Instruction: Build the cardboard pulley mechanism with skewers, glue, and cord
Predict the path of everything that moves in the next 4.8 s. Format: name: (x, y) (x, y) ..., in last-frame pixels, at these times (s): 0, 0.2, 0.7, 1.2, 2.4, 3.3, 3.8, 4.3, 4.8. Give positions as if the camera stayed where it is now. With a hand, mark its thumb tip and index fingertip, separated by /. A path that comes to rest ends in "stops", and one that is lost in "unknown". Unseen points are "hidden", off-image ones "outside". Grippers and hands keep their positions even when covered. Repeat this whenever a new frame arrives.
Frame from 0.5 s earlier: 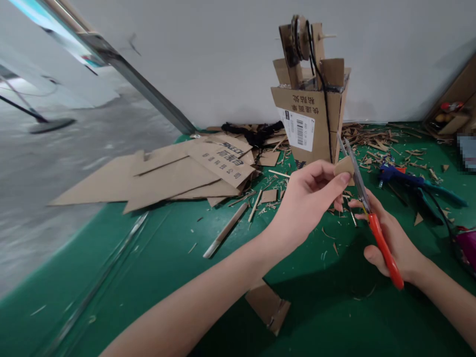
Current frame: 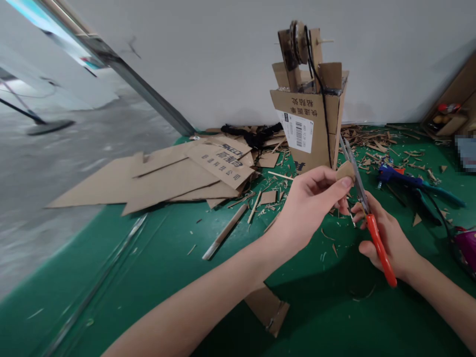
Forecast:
left hand: (355, 178)/(346, 193) (355, 178)/(345, 193) (349, 173)/(344, 185) (349, 169)/(340, 186) (349, 171)/(345, 184) (358, 177)/(348, 196) (360, 180)/(345, 199) (360, 179)/(340, 198) (356, 179)/(339, 201)
right hand: (359, 253)/(357, 190) (355, 247)/(359, 192) (354, 233)/(358, 197) (360, 253)/(360, 191) (360, 240)/(359, 200) (368, 269)/(354, 193) (363, 260)/(350, 191) unknown

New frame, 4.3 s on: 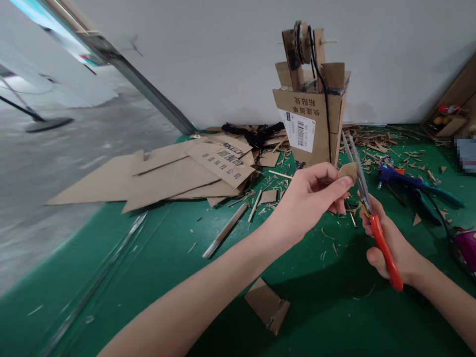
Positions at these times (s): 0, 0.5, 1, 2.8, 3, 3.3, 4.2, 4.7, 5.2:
red and yellow scissors: (371, 215) (372, 215) (368, 215) (371, 215) (372, 213) (372, 217) (371, 213) (373, 212) (383, 200)
small rounded cardboard piece: (348, 173) (348, 175) (346, 177) (344, 176) (348, 175) (347, 178) (345, 178) (345, 180) (338, 169)
left hand: (361, 178)/(341, 197) (357, 178)/(340, 200) (351, 170)/(344, 192) (350, 184)/(342, 195) (351, 175)/(343, 191) (348, 178)/(340, 197) (345, 179)/(339, 196) (347, 176)/(344, 190) (345, 171)/(338, 178)

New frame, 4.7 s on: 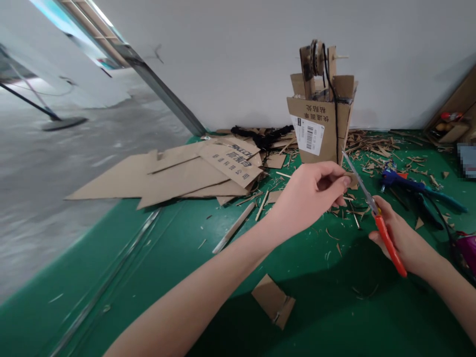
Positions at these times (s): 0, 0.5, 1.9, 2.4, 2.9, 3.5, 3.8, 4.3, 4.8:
red and yellow scissors: (376, 214) (386, 202) hidden (379, 210) (390, 201) (344, 250) (335, 244) (341, 242) (341, 242)
small rounded cardboard piece: (351, 181) (345, 172) (351, 174) (346, 172) (344, 166) (250, 90) (324, 139) (337, 169) (344, 171)
black cord: (336, 112) (336, 112) (336, 112) (336, 112) (336, 112) (336, 112) (336, 112) (336, 112) (344, 142)
left hand: (353, 178)/(350, 192) (351, 173)/(344, 180) (354, 180)/(347, 174) (347, 174)/(346, 168) (347, 178)/(344, 163) (290, 101)/(243, 105) (333, 149)/(327, 131) (347, 168)/(343, 177) (350, 178)/(347, 169)
right hand: (365, 230)/(363, 202) (378, 227)/(371, 193) unknown

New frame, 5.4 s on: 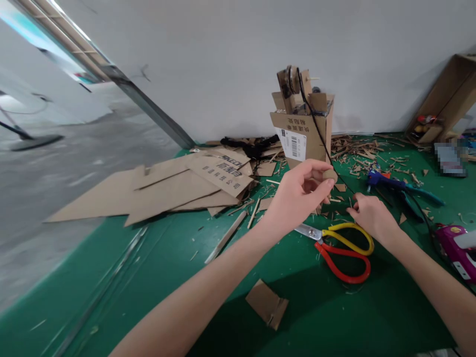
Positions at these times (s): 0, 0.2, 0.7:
left hand: (334, 181)/(333, 173) (326, 181)/(326, 176) (326, 183)/(326, 186)
right hand: (351, 208)/(354, 207) (355, 207)/(353, 205) (367, 190)/(369, 183)

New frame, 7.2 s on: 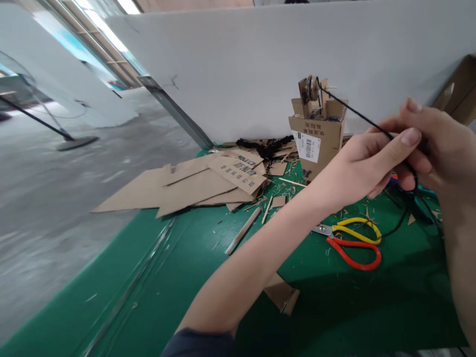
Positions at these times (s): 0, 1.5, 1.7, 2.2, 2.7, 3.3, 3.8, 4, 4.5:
black cord: (387, 133) (386, 99) (385, 93) (433, 59) (419, 82) (362, 132) (348, 143) (347, 144) (348, 150)
thin pointed metal tool: hidden (431, 98) (437, 93) hidden hidden (393, 126) (371, 138) (366, 144) (358, 158)
right hand: (391, 101)/(401, 156) (386, 95)/(389, 115) (382, 93)/(385, 112) (422, 78)/(429, 33) (415, 100)/(420, 72) (369, 132)/(364, 137) (359, 142)/(350, 149) (359, 150)/(350, 156) (354, 163)/(347, 170)

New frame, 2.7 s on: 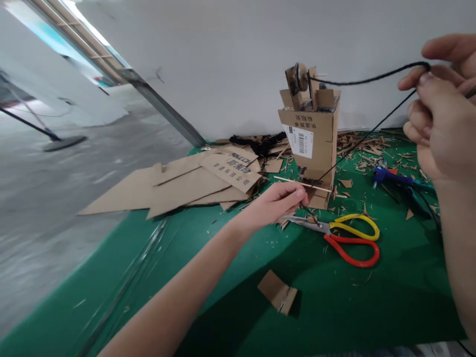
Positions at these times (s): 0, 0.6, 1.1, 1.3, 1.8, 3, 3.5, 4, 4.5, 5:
black cord: (422, 65) (360, 125) (346, 137) (345, 138) (345, 144) (339, 156) (342, 146) (351, 137) (336, 147) (338, 144)
thin pointed metal tool: hidden (393, 117) (370, 131) (365, 138) (356, 152) (343, 167) (343, 162) (350, 151) (330, 174) (332, 169)
left hand: (311, 191)/(304, 209) (270, 188)/(265, 193) unknown
right hand: (418, 86)/(425, 51) (367, 124)/(362, 130) (356, 135)/(347, 143) (357, 143)/(348, 150) (352, 158)/(344, 165) (329, 175)/(339, 177) (331, 170)/(340, 169) (341, 157)/(346, 159) (328, 175)/(337, 182) (332, 173)/(341, 181)

